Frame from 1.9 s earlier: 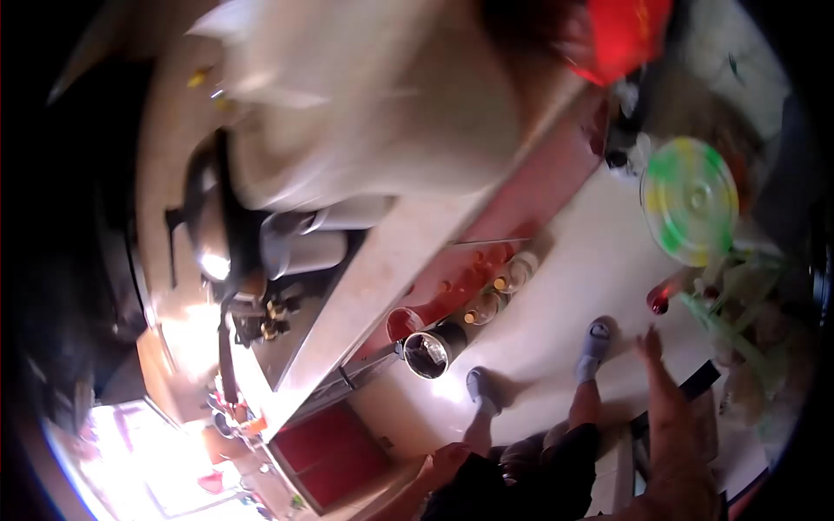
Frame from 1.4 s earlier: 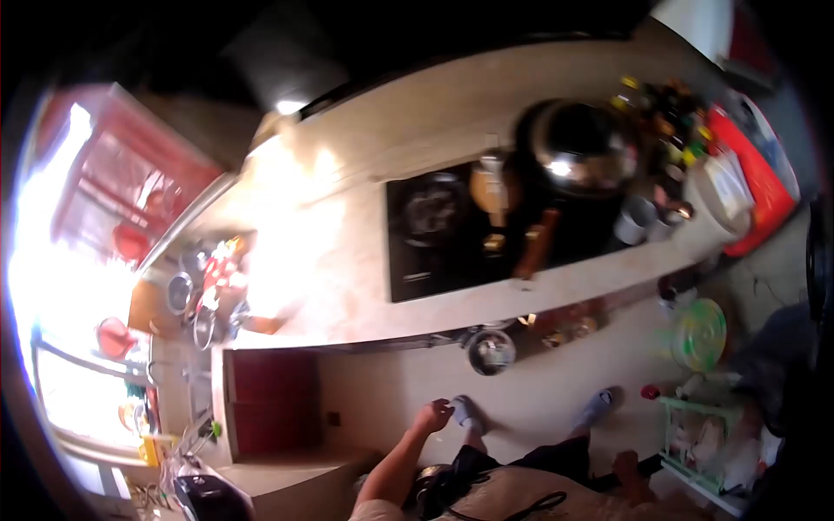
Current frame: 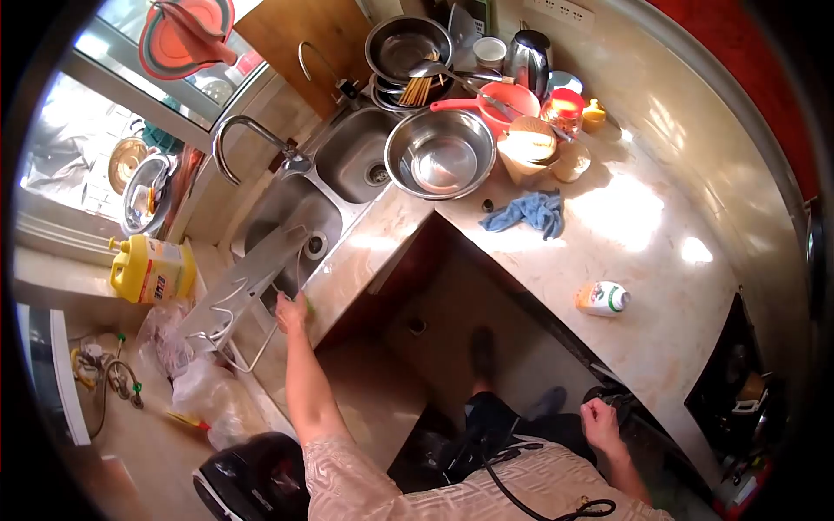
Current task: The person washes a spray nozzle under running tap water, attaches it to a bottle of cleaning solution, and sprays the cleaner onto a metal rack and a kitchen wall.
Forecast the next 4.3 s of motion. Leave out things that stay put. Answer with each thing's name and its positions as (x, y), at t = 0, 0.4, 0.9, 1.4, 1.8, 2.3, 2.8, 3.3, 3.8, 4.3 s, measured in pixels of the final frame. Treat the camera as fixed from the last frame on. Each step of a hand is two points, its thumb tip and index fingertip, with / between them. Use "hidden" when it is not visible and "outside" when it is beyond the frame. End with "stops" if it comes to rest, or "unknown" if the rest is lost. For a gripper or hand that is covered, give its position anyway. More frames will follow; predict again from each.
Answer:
green spray nozzle: (315, 313) (322, 299) (371, 301) (345, 245) (333, 209) (332, 210) (332, 203) (323, 202) (303, 227) (300, 238)
left hand: (298, 290)/(277, 289) (319, 283)/(307, 281) (350, 289)/(354, 286) (324, 236)/(334, 236) (340, 259)/(351, 258) (343, 261)/(352, 259) (352, 258)/(356, 255) (444, 253)/(441, 243) (300, 236)/(287, 226) (299, 234)/(294, 246)
right hand: (584, 405)/(586, 409) (552, 374)/(556, 375) (528, 367)/(529, 364) (339, 259)/(347, 227) (324, 223)/(339, 210) (325, 220)/(338, 210) (318, 210)/(327, 213) (317, 212)/(330, 213) (304, 234)/(307, 225) (301, 247)/(302, 223)

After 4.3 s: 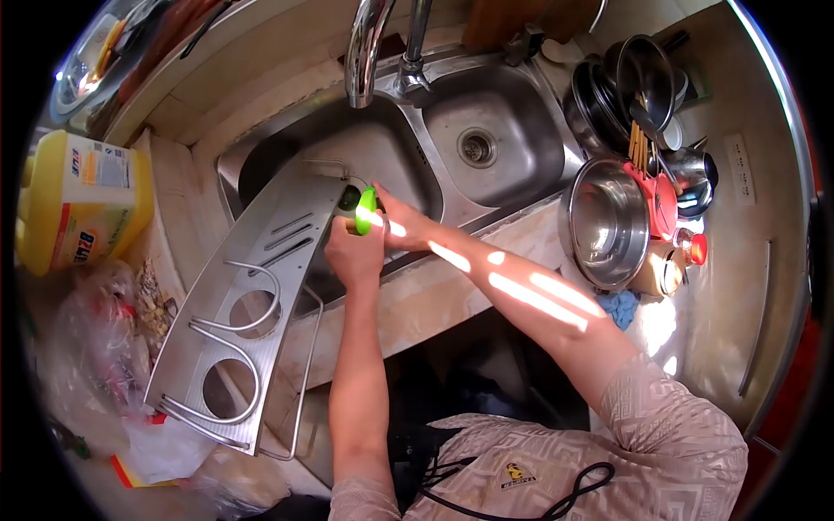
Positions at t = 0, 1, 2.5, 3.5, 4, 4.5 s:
green spray nozzle: (365, 210) (378, 204) (367, 194) (382, 174) (382, 185) (389, 191)
left hand: (379, 214)/(359, 226) (366, 175)/(370, 188) (353, 165)/(370, 168) (348, 172)/(365, 170) (352, 169)/(367, 171) (362, 174)/(378, 168)
right hand: (366, 229)/(372, 183) (375, 211)/(373, 197) (362, 208)/(366, 175) (369, 180)/(377, 167) (371, 197)/(372, 186) (375, 200)/(375, 189)

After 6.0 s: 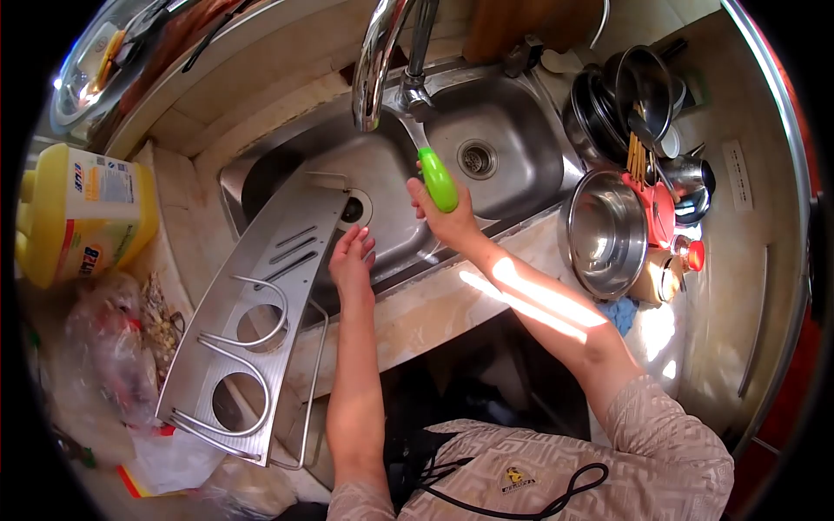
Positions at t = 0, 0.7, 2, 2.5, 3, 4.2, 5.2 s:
green spray nozzle: (438, 180) (554, 240) (679, 464) (681, 458) (681, 458) (648, 417) (661, 435)
white and orange cleaner bottle: (631, 398) (631, 398) (635, 411) (636, 411) (636, 411) hidden (648, 432)
left hand: (359, 236)/(358, 225) (362, 237)/(362, 225) (621, 419)/(644, 395) (623, 419)/(644, 395) (623, 419)/(645, 395) (632, 416)/(647, 393) (653, 425)/(668, 417)
right hand: (410, 183)/(414, 176) (544, 225)/(522, 211) (681, 455)/(689, 446) (679, 448)/(691, 439) (683, 447)/(683, 444) (650, 408)/(651, 410) (649, 438)/(678, 430)

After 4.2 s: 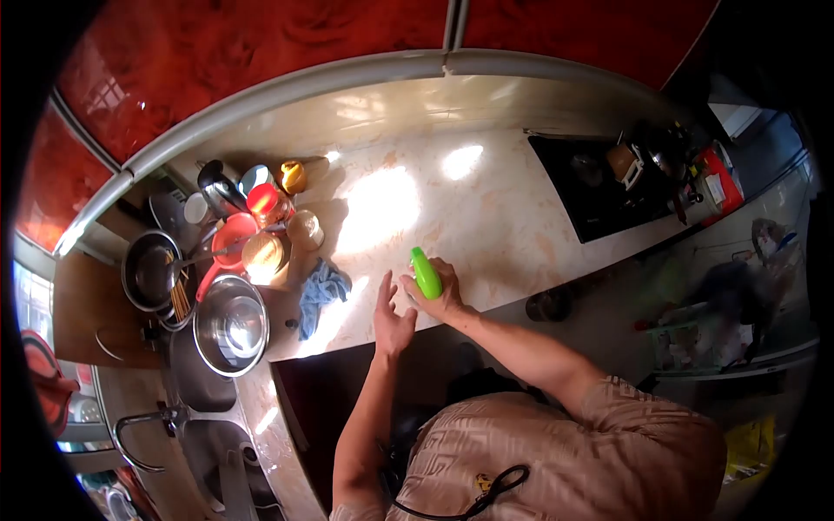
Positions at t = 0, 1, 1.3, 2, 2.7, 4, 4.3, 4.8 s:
green spray nozzle: (425, 274) (440, 275) (411, 281) (426, 284) (399, 272) (425, 285) (429, 258) (426, 260)
white and orange cleaner bottle: hidden (437, 295) (412, 301) (411, 299) (418, 296) (419, 298) (422, 288) (410, 293)
left hand: (416, 302)/(391, 275) (419, 283)/(422, 247) (420, 319)/(400, 276) (430, 302)/(408, 274) (433, 300)/(408, 275) (436, 296)/(404, 274) (434, 289)/(411, 265) (423, 297)/(397, 268)
right hand: (405, 277)/(414, 270) (439, 290)/(423, 248) (419, 290)/(416, 269) (425, 262)/(412, 258) (421, 306)/(420, 279) (434, 289)/(424, 277) (418, 299)/(431, 297) (417, 278)/(414, 266)

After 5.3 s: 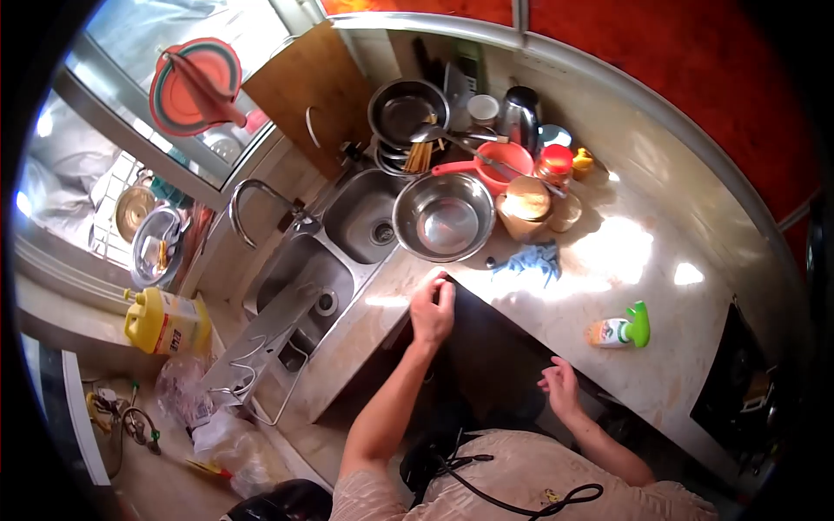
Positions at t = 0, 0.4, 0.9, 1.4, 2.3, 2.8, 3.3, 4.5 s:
left hand: (448, 286)/(440, 272) (305, 233)/(309, 229) (275, 260)/(294, 257) (295, 263)/(306, 259) (298, 268)/(307, 269) (305, 273)/(307, 276) (324, 285)/(317, 277) (342, 268)/(342, 262)
right hand: (548, 370)/(551, 359) (340, 274)/(342, 275) (271, 265)/(279, 263) (295, 260)/(292, 265) (289, 231)/(295, 237) (307, 282)/(309, 277) (330, 288)/(337, 276) (356, 267)/(359, 262)

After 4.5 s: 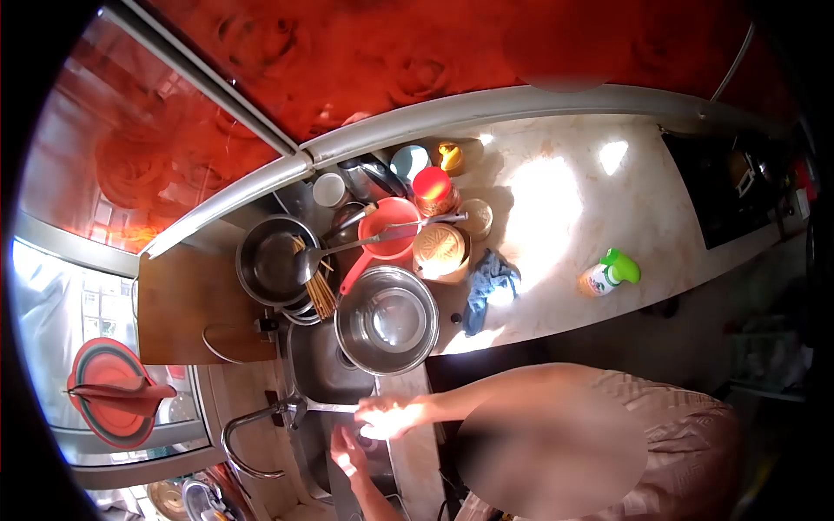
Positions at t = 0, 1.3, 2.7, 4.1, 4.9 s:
jar with round wooden lid: (440, 251) (465, 255) (762, 370) (800, 231) (793, 218)
left hand: (357, 429)/(351, 422) (419, 248)/(437, 254) (742, 360)/(728, 339) (780, 232)/(775, 225) (775, 225)/(769, 224)
right hand: (367, 429)/(365, 420) (475, 292)/(483, 231) (724, 394)/(749, 352) (788, 250)/(786, 228) (780, 237)/(779, 231)

